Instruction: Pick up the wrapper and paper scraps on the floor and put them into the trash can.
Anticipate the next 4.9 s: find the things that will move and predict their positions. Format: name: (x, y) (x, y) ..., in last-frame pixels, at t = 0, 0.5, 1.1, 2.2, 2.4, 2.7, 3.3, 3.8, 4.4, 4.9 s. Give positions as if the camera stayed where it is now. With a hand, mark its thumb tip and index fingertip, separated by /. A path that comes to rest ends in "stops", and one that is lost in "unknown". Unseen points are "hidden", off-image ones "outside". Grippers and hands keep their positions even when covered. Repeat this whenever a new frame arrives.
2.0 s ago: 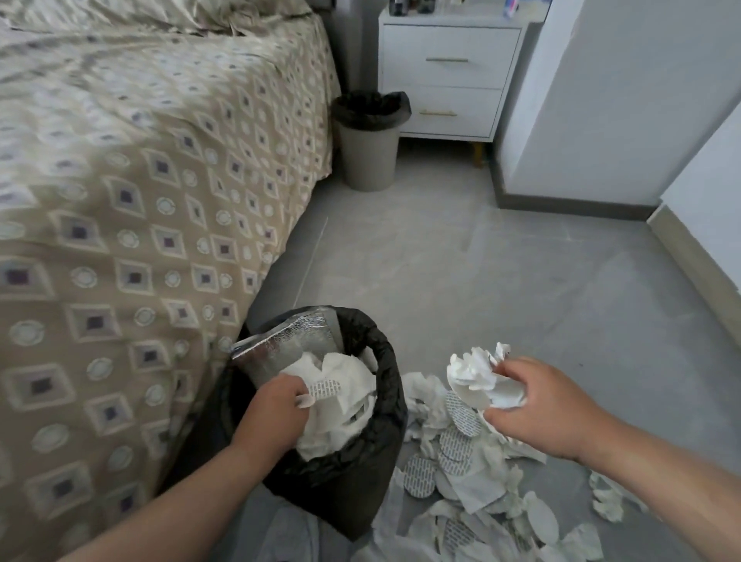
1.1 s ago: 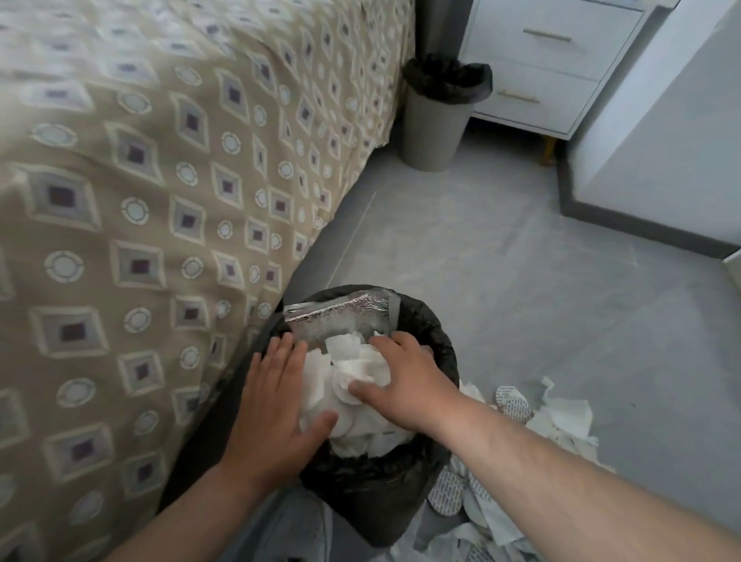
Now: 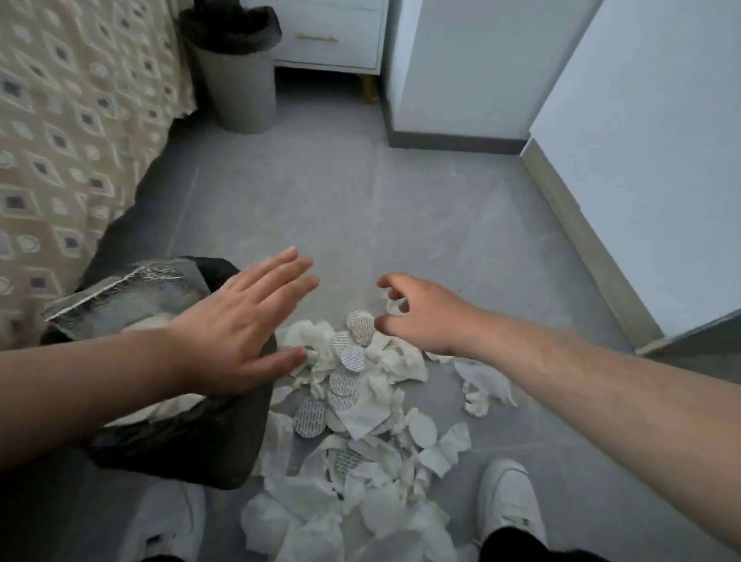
bunch of round paper seals and tissues: (345, 369) (357, 371) (359, 385) (365, 339) (336, 313) (225, 276) (157, 357) (182, 353) (146, 383) (146, 383)
white tissue with blue-white wrapper: (483, 385) (480, 383) (449, 401) (452, 327) (458, 302) (428, 265) (353, 301) (332, 307) (177, 277) (166, 319)
left hand: (310, 348)/(313, 280) (383, 381)/(366, 335) (368, 396)/(365, 364) (349, 324)/(359, 323) (326, 288)/(334, 282) (202, 252)/(217, 244) (113, 350)/(127, 321) (176, 359)/(150, 302) (65, 359)/(61, 325) (69, 370)/(67, 339)
right hand: (373, 319)/(376, 279) (491, 388)/(501, 359) (457, 414)/(446, 402) (448, 341)/(448, 345) (451, 318)/(462, 324) (409, 289)/(412, 292) (334, 315)/(340, 321) (299, 321)/(322, 337) (151, 313)/(156, 315) (165, 350)/(167, 291)

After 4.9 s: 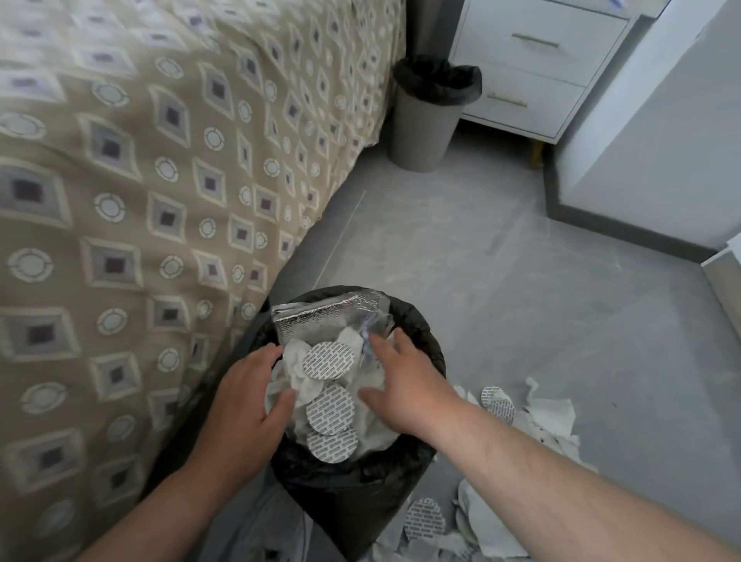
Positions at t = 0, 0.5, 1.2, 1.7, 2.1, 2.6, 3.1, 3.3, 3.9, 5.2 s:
white tissue with blue-white wrapper: (361, 353) (364, 376) (364, 376) (364, 376) (364, 376) (364, 376) hidden hidden hidden hidden
bunch of white paper scraps: (486, 519) (486, 519) (486, 519) (499, 528) (500, 531) (574, 505) (406, 393) (354, 372) (344, 392) (344, 392)
long crumpled white tissue: (550, 460) (550, 460) (550, 460) (538, 458) (528, 464) (629, 445) (558, 380) (540, 389) (525, 413) (351, 369)
left hand: (294, 385)/(284, 346) (324, 380)/(324, 341) outside outside/(513, 533) outside/(493, 561) (572, 515)/(561, 497) (389, 417)/(406, 405) (341, 390)/(352, 370) (341, 418)/(320, 360) (305, 436)/(280, 365)
right hand: (358, 387)/(368, 325) (401, 408)/(401, 341) (635, 487)/(624, 486) (552, 473)/(569, 437) (553, 491)/(541, 468) (670, 484)/(684, 497) (590, 427)/(598, 445) (571, 437)/(575, 447) (542, 455)/(566, 467) (338, 438)/(347, 355)

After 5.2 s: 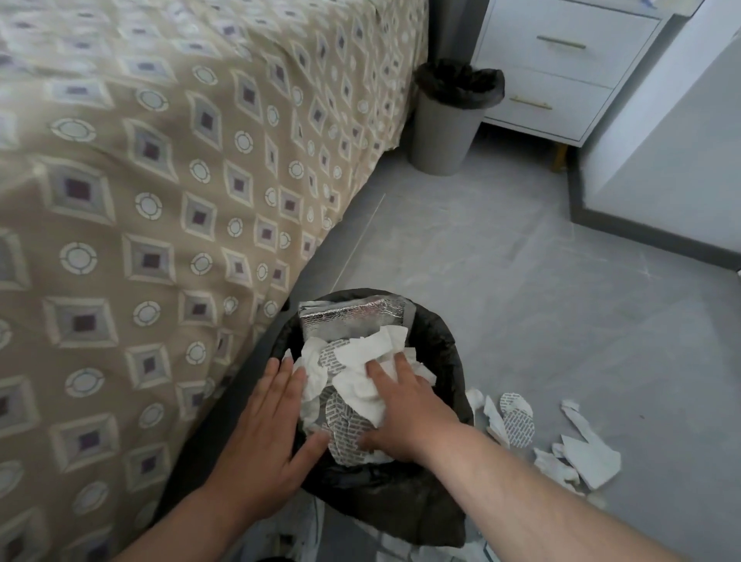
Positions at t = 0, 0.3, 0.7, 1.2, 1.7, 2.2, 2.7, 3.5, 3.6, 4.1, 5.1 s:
long crumpled white tissue: (370, 369) (369, 368) (389, 371) (389, 371) (389, 371) (389, 371) hidden hidden hidden hidden hidden
large bunch of white tissues: hidden hidden outside outside outside (634, 501) (408, 378) (360, 380) stops
printed round seal with tissue scrap: hidden hidden outside outside outside outside (660, 393) (531, 403) (502, 402) (387, 340) hidden
left hand: (326, 431)/(302, 362) (336, 423)/(316, 359) outside outside/(459, 556) outside (605, 473)/(613, 479) (374, 389)/(385, 379) (323, 411)/(303, 345) (321, 426)/(294, 350) (319, 431)/(290, 353) (543, 493)/(522, 435)
right hand: (357, 437)/(367, 355) (371, 417)/(379, 345) (623, 520)/(614, 491) outside/(580, 559) outside (688, 474)/(709, 500) (593, 392)/(607, 415) (506, 411)/(507, 420) (479, 415)/(480, 424) (406, 359)/(411, 326) (550, 416)/(545, 360)

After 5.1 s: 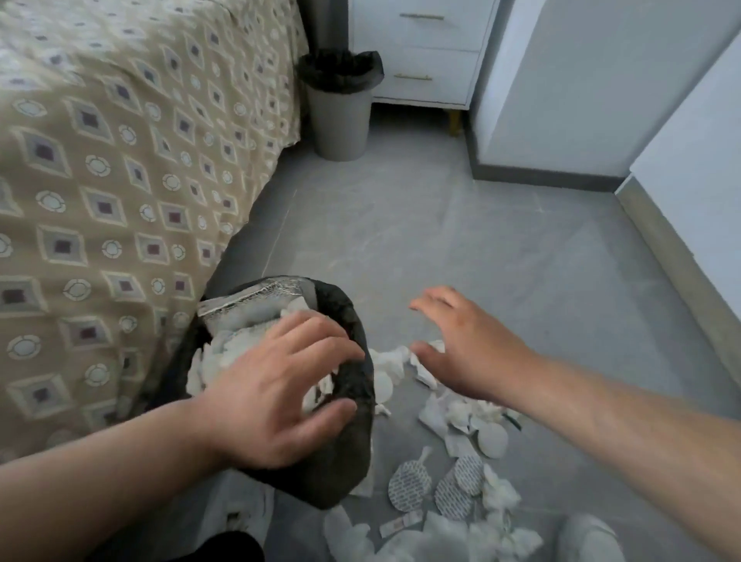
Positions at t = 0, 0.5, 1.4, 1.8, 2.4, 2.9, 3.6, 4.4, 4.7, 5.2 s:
bunch of tissues and white round pads: (388, 545) outside (424, 561) (439, 509) (431, 383) (363, 348) (299, 362) (242, 378) hidden hidden
large crumpled white tissue: (498, 516) (498, 516) (484, 545) (494, 441) (518, 327) (488, 331) (441, 326) (273, 362) (265, 356) (258, 365)
left hand: (360, 393)/(360, 358) outside/(426, 510) (411, 541)/(418, 551) (428, 502)/(429, 504) (437, 375)/(433, 368) (363, 351)/(361, 339) (289, 370)/(289, 354) (231, 390)/(216, 349) (237, 392)/(202, 339) (228, 398)/(205, 338)
right hand: (409, 342)/(407, 299) (514, 438)/(511, 411) (502, 547)/(474, 518) (502, 448)/(502, 453) (524, 338)/(526, 331) (486, 333)/(482, 319) (435, 323)/(426, 307) (285, 317)/(307, 292) (228, 387)/(276, 324) (253, 400)/(276, 315)

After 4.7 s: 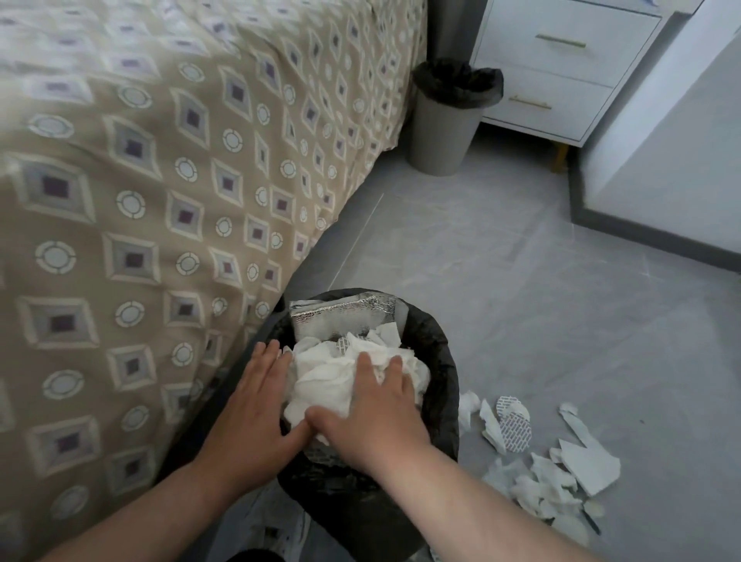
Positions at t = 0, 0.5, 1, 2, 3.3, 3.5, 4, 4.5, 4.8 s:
large crumpled white tissue: (347, 377) (337, 384) (342, 392) (342, 392) (342, 392) (342, 392) hidden hidden hidden
bunch of tissue scraps and round seals: hidden hidden outside outside (497, 556) (572, 507) (401, 352) (362, 380) (346, 393)
white tissue sheet with printed seal: outside outside outside outside outside (620, 540) (623, 439) (498, 406) (444, 406)
left hand: (324, 418)/(288, 342) (314, 424)/(294, 343) outside outside outside (564, 512)/(565, 538) (408, 352)/(398, 359) (373, 373)/(359, 318) (311, 375)/(306, 332)
right hand: (310, 406)/(365, 345) (333, 428)/(368, 335) outside outside outside (635, 534)/(663, 558) (648, 454)/(634, 449) (516, 418)/(505, 414) (468, 405)/(464, 410)

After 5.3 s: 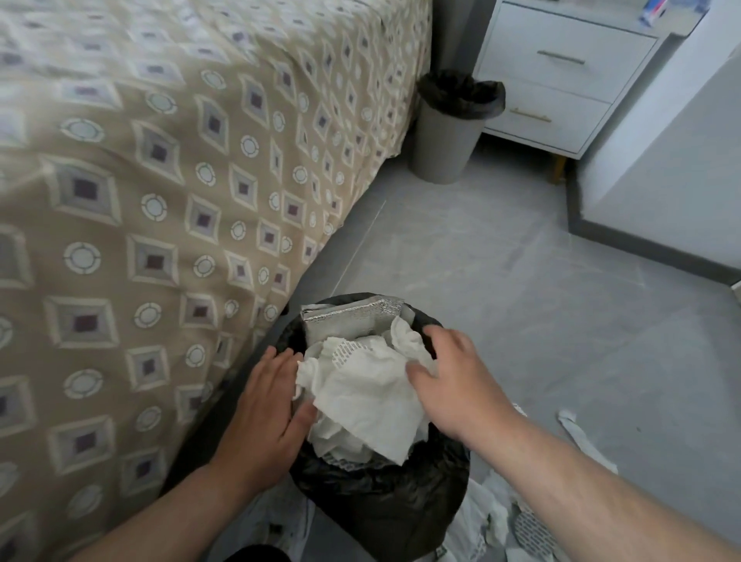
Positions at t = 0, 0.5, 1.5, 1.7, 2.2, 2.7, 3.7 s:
white tissue sheet with printed seal: (368, 392) (356, 374) (329, 385) stops
folded white tissue scraps: (477, 516) (477, 516) (477, 516) (477, 516) (464, 521) (486, 517) (553, 514)
small bunch of round seals and scraps: (535, 527) (535, 527) (535, 527) (535, 527) (535, 527) (552, 525) (626, 531)
left hand: (316, 396)/(300, 352) (322, 421)/(322, 360) outside outside/(441, 547) outside/(460, 528) (498, 544)/(490, 476) (567, 501)/(560, 510)
right hand: (410, 361)/(421, 331) (333, 400)/(387, 355) (616, 558)/(600, 525) outside outside outside/(565, 541) (657, 547)/(641, 532)

